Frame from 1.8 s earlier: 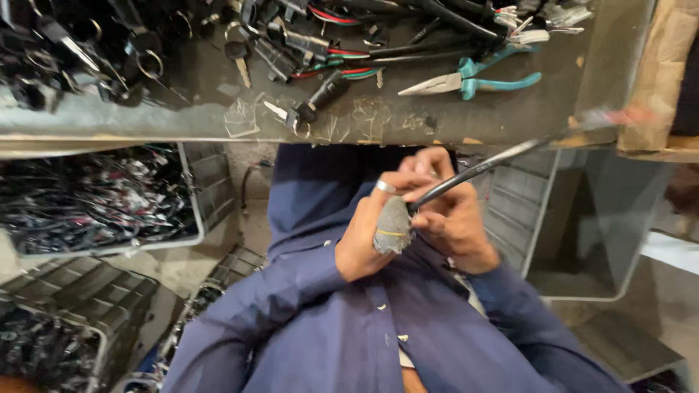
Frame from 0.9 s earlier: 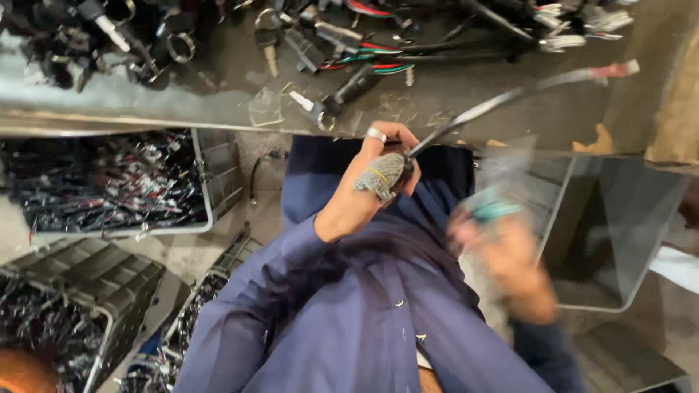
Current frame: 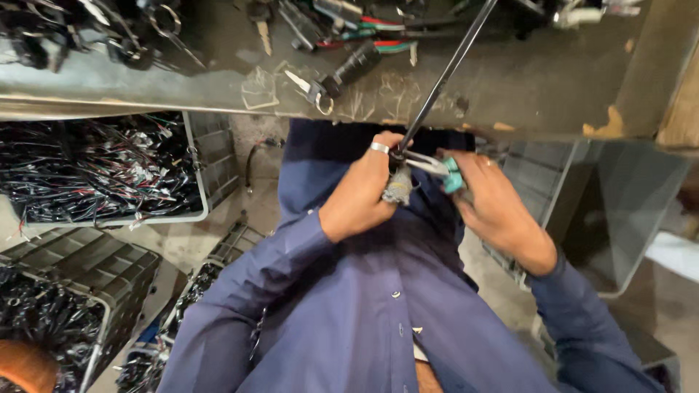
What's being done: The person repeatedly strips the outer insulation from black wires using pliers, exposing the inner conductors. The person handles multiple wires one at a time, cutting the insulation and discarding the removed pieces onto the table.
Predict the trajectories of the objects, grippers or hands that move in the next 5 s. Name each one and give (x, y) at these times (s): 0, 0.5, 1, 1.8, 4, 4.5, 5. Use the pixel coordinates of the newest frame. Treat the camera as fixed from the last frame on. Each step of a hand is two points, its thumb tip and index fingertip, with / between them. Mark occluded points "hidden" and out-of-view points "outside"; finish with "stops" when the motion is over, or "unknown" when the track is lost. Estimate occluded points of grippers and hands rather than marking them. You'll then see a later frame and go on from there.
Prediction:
teal-handled long-nose pliers: (449, 172) (442, 175) (435, 165) (425, 181) (501, 51) (523, 27) (523, 27)
key switch with black sleeved cable: (429, 100) (435, 102) (442, 93) (445, 93) hidden hidden hidden
key switch with black sleeved cable: hidden hidden hidden hidden hidden (596, 129) (604, 191)
left hand: (401, 185)/(408, 139) (405, 174)/(400, 157) (384, 170)/(383, 138) (373, 173)/(380, 131) unknown
right hand: (453, 192)/(443, 151) (459, 188)/(448, 156) (437, 182)/(442, 166) (419, 196)/(421, 172) (523, 85)/(526, 57) outside outside

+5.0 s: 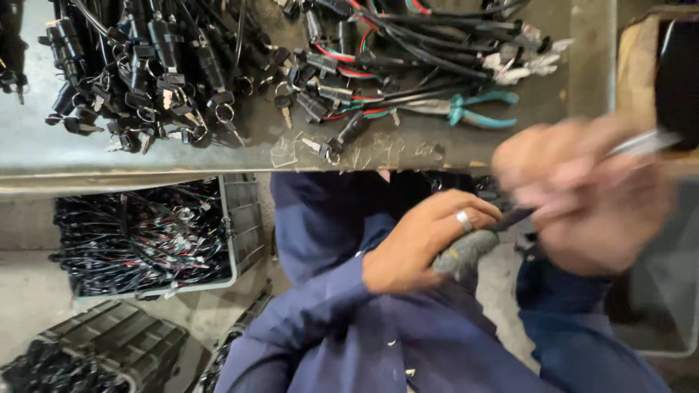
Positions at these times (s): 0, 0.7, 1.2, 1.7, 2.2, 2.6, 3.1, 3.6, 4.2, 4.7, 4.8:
teal-handled long-nose pliers: (457, 110) (457, 110) (457, 110) (457, 110) (457, 110) (457, 110) (457, 110) (433, 226) (435, 220) (427, 208) (427, 206)
key switch with black sleeved cable: (524, 213) (486, 167) (493, 155) (490, 146) (440, 145) (465, 179) (433, 122) (447, 147) (453, 205) (420, 152) (416, 149)
left hand: (471, 252)/(479, 227) (424, 217)/(423, 188) (425, 202)/(428, 172) (426, 201)/(422, 167) (398, 206)/(399, 187) (428, 219)/(432, 203) (401, 185)/(397, 173) (399, 184)/(412, 163) (397, 236)/(406, 195) (389, 219)/(386, 190) (387, 215)/(385, 196)
right hand: (615, 166)/(564, 182) (449, 194)/(445, 185) (437, 195)/(462, 157) (443, 197)/(454, 177) (407, 233)/(402, 203) (430, 232)/(428, 219) (454, 146)/(479, 114) (429, 261)/(420, 225) (438, 229)/(426, 201) (441, 226)/(426, 192) (447, 224)/(432, 194)

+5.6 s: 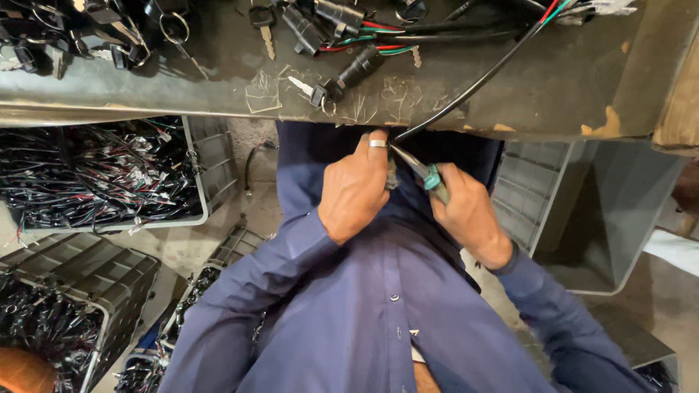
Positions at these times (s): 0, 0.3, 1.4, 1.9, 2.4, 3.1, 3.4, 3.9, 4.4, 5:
teal-handled long-nose pliers: (430, 177) (428, 181) (436, 183) (460, 64) (495, 52) stops
key switch with black sleeved cable: hidden hidden hidden hidden outside (590, 173) (561, 139) (547, 143) (528, 150) (456, 95)
right hand: (431, 186)/(437, 170) (424, 203)/(429, 170) (424, 194)/(432, 173) (470, 107)/(482, 56) (564, 109)/(539, 36) outside/(626, 100) (685, 121)/(579, 106) (481, 154)/(481, 138) (447, 171)/(460, 160) (414, 183)/(419, 143)

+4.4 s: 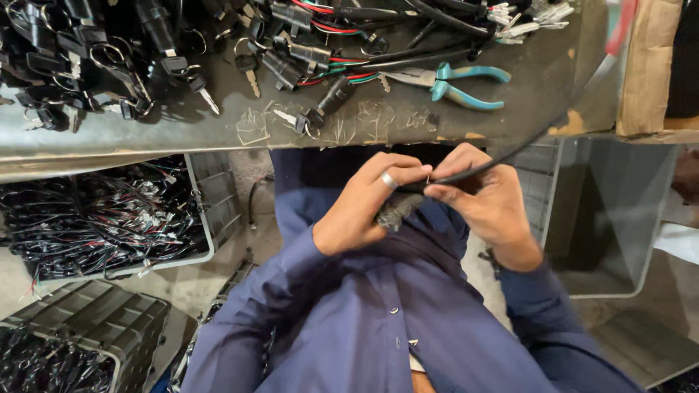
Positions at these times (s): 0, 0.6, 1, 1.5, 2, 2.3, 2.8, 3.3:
teal-handled long-nose pliers: (442, 82) (442, 82) (442, 82) (442, 82) (428, 194) (436, 195) (421, 179) (420, 188)
key switch with black sleeved cable: (494, 162) (427, 119) (449, 147) (438, 109) (452, 122) (453, 147) (406, 112) (414, 114)
left hand: (415, 201)/(423, 164) (394, 175)/(392, 145) (405, 183)/(414, 171) (402, 167)/(391, 149) (393, 170)/(398, 157) (401, 202)/(406, 177) (383, 187)/(381, 161) (384, 190)/(379, 169)
right hand: (426, 187)/(437, 176) (400, 202)/(400, 165) (414, 208)/(407, 186) (442, 117)/(466, 71) (424, 222)/(422, 181) (441, 196)/(429, 169) (443, 195)/(425, 163) (433, 198)/(423, 179)

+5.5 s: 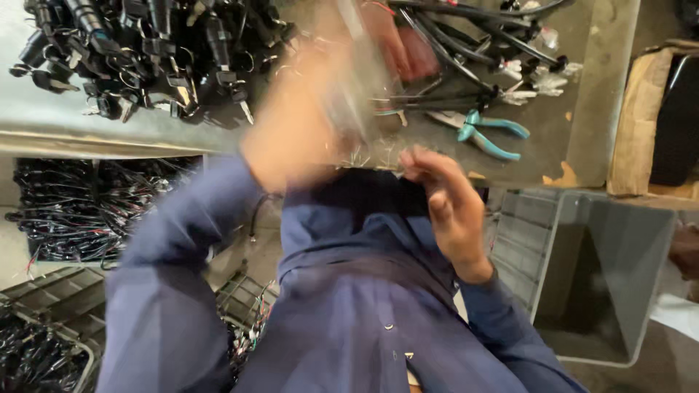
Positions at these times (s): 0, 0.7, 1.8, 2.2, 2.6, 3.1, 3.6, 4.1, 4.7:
key switch with black sleeved cable: (377, 66) (454, 151) (491, 194) (480, 195) (475, 205) (468, 195) (451, 150) (453, 164) (449, 138)
left hand: (401, 132)/(412, 96) (393, 219)/(399, 203) (409, 237)/(416, 231) (392, 221)/(403, 185) (389, 237)/(399, 207) (380, 242)/(405, 205) (394, 206)/(395, 187) (404, 206)/(408, 187) (405, 207)/(392, 184)
right hand: (476, 142)/(443, 125) (565, 65)/(549, 58) (569, 189)/(529, 179) (437, 217)/(435, 204) (409, 220)/(413, 213) (409, 220)/(414, 216) (416, 216)/(404, 198) (411, 220)/(409, 200) (467, 163)/(490, 141)

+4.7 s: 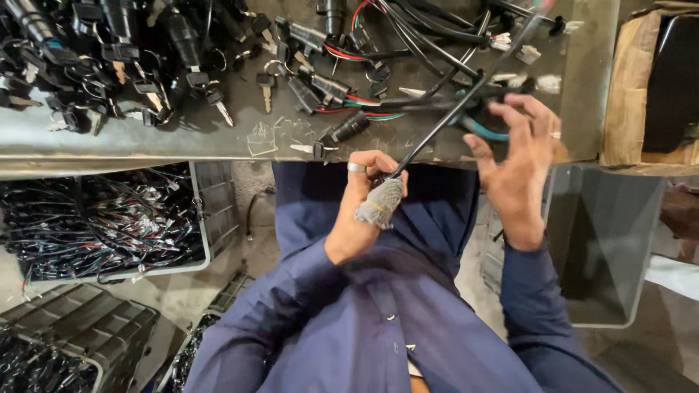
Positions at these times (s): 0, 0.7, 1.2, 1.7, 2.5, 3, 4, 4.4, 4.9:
teal-handled long-nose pliers: (460, 109) (441, 220) (426, 205) (424, 203) (414, 207) (419, 214) (414, 92) (410, 88) (410, 88)
key switch with black sleeved cable: (446, 120) (427, 119) (473, 166) (419, 137) (425, 134) (430, 146) hidden hidden hidden
key switch with black sleeved cable: hidden hidden hidden hidden hidden hidden (388, 59) (457, 118) (452, 193)
left hand: (404, 194)/(390, 172) (378, 178)/(377, 164) (392, 212)/(397, 186) (391, 206)/(388, 186) (366, 200)/(366, 175) (381, 222)/(381, 184) (319, 83)/(342, 34) (398, 170)/(413, 146) (411, 224)/(417, 196)
right hand: (465, 145)/(488, 121) (428, 243)/(428, 215) (438, 207)/(426, 183) (448, 221)/(434, 188) (415, 216)/(421, 200) (412, 217)/(410, 197) (431, 114)/(431, 86) (525, 94)/(480, 70) (606, 161)/(538, 173)

